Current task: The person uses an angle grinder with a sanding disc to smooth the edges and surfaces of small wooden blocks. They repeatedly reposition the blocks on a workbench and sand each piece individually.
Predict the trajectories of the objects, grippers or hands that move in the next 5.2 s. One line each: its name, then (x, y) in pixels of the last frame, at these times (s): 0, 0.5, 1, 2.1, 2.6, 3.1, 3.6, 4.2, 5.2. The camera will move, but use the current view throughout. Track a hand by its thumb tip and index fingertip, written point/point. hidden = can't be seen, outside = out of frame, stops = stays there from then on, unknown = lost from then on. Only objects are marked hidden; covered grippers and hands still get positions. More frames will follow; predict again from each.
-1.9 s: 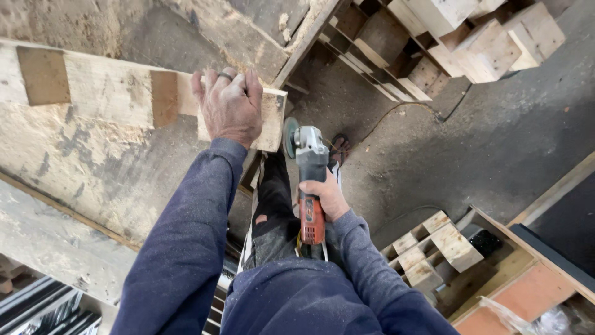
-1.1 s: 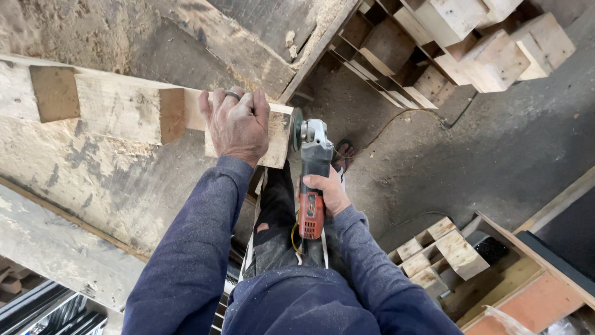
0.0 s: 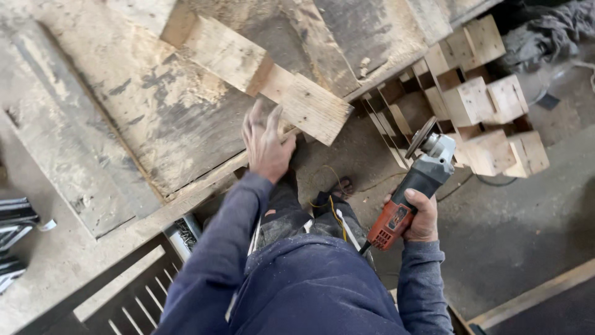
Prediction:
orange and grey angle grinder: (413, 188) (351, 173) (349, 137) (342, 126) (368, 137) (368, 158) (358, 160) (366, 156) (325, 163)
wooden pallet runner with three blocks: (226, 56) (226, 56) (226, 56) (174, 50) (217, 16) (205, 12) (183, 15) (187, 22) (188, 29)
left hand: (293, 137)/(279, 106) (316, 252)/(317, 190) (306, 210)/(306, 168) (195, 45)/(149, 6) outside outside (290, 120)/(309, 48) (305, 202)/(331, 191) (309, 60)/(297, 67)
right hand: (411, 193)/(404, 184) (343, 176)/(336, 165) (338, 144)/(329, 136) (329, 133)/(323, 126) (358, 140)/(357, 133) (359, 161)/(355, 156) (351, 160)/(348, 151) (359, 154)/(348, 151) (316, 167)/(320, 156)

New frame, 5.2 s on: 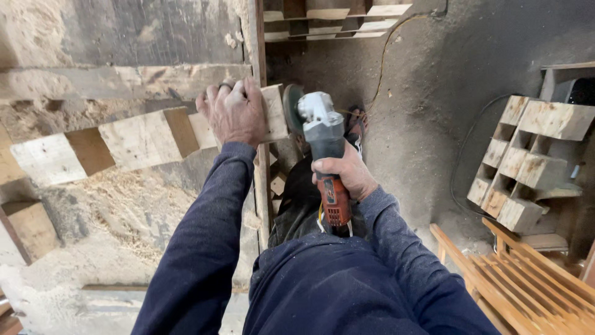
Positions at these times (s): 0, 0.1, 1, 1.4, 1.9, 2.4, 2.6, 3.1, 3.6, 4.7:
orange and grey angle grinder: (326, 156) (325, 161) (322, 146) (324, 143) (325, 146) (323, 148) (325, 156) (325, 163) (324, 169) (326, 149)
wooden pallet runner with three blocks: (144, 140) (145, 147) (140, 143) (143, 146) (139, 145) (140, 148) (140, 149) (135, 138) (136, 138) (134, 127)
right hand: (320, 167)/(319, 152) (319, 167)/(315, 153) (315, 153)/(315, 145) (316, 149)/(316, 141) (318, 150)/(316, 140) (316, 154)/(316, 141) (317, 160)/(312, 146) (317, 174)/(315, 160) (317, 176)/(317, 161) (319, 156)/(317, 149)

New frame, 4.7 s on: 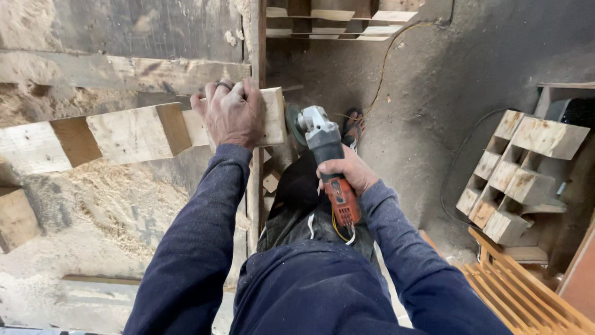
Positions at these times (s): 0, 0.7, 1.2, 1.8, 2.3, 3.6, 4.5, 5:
orange and grey angle grinder: (330, 163) (332, 175) (330, 182) (329, 176) (324, 185) (330, 173) (326, 160) (327, 165)
wooden pallet runner with three blocks: (135, 134) (132, 137) (133, 120) (131, 112) (126, 110) (133, 106) (131, 101) (134, 107)
left hand: (252, 90)/(249, 102) (250, 86)/(248, 102) (257, 83)/(253, 95) (258, 77)/(254, 91) (258, 69)/(253, 79) (258, 65)/(255, 80) (262, 72)/(257, 89) (261, 73)/(257, 86)
right hand: (323, 170)/(321, 161) (326, 182)/(322, 168) (325, 190)/(326, 179) (320, 184)/(322, 173) (317, 190)/(318, 177) (320, 177)/(323, 166) (318, 172)/(320, 163) (320, 171)/(323, 159)

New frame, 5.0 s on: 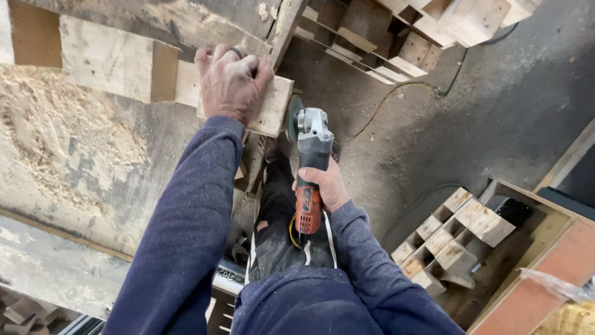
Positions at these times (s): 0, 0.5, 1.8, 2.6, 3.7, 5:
orange and grey angle grinder: (311, 167) (313, 162) (311, 178) (311, 180) (315, 183) (321, 174)
wooden pallet runner with three blocks: (112, 60) (116, 61) (117, 68) (118, 59) (119, 53) (115, 75)
right hand: (305, 173)/(308, 161) (304, 171)/(303, 160) (302, 185)/(302, 173) (305, 187)/(306, 175) (318, 181)/(300, 179) (316, 174)/(308, 173)

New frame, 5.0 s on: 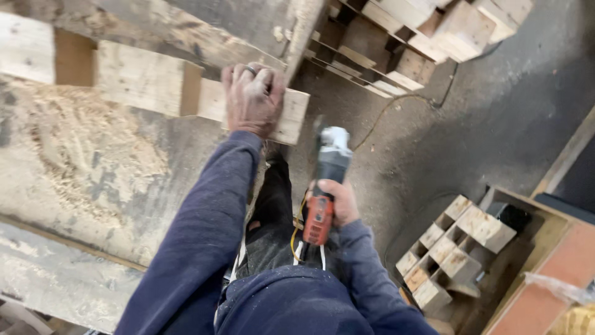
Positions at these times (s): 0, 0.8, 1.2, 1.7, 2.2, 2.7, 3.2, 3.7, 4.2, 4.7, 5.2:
orange and grey angle grinder: (327, 181) (382, 195) (378, 188) (382, 175) (374, 181) (386, 182) (379, 174) (381, 174) (379, 180) (404, 189) (398, 188)
wooden pallet runner with three blocks: (144, 80) (219, 131) (168, 136) (161, 87) (154, 100) (148, 89) (180, 149) (180, 149) (180, 149) (180, 149) (199, 155)
left hand: (280, 75)/(274, 82) (247, 162)/(259, 98) (212, 145)/(154, 92) (155, 73)/(116, 88) (284, 142)/(267, 67) (271, 128)/(271, 59) (331, 210)/(333, 160) (348, 242)/(358, 226) (344, 249)/(339, 218) (246, 130)/(265, 94) (207, 166)/(196, 106)
right hand: (322, 181)/(314, 180) (383, 205)/(368, 193) (377, 193)/(365, 179) (378, 180)/(365, 173) (371, 186)/(360, 176) (383, 185)/(368, 178) (380, 175)/(363, 171) (383, 176)/(366, 168) (371, 185)/(366, 171) (394, 195)/(399, 177) (393, 191)/(391, 178)

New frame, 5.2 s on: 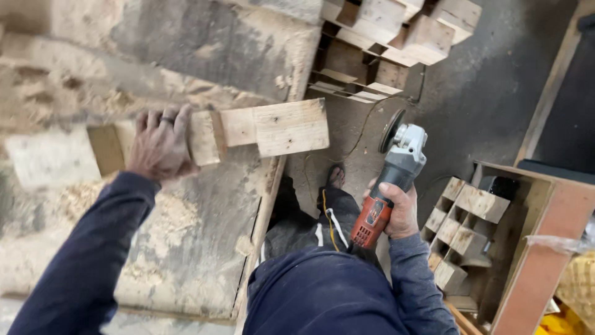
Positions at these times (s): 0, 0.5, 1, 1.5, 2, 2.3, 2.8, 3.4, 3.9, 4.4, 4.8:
orange and grey angle grinder: (390, 184) (410, 187) (459, 158) (442, 147) (437, 141) (435, 149) (420, 189) (303, 181) (293, 167) (289, 166) (284, 169)
wooden pallet runner with three blocks: (177, 140) (330, 82) (397, 51) (366, 28) (350, 28) (359, 50) (359, 50) hidden hidden hidden hidden
dusty stamped wooden pallet runner with three blocks: outside outside outside outside outside outside outside outside outside outside (2, 273)
left hand: (197, 163)/(185, 103) (319, 122)/(314, 63) (379, 81)/(398, 47) (348, 48)/(367, 22) (343, 54)/(343, 37) (379, 90)/(362, 75) (423, 219)/(404, 188) (140, 113)/(90, 93) (49, 63)/outside (82, 156)/(51, 120) (165, 224)/(138, 194)
right hand: (385, 187)/(383, 175) (407, 186)/(394, 183) (453, 157)/(441, 154) (439, 143)/(428, 144) (435, 143)/(424, 145) (432, 149)/(423, 148) (414, 200)/(409, 183) (296, 196)/(301, 178) (281, 178)/(294, 159) (279, 177)/(285, 157) (276, 181)/(279, 165)

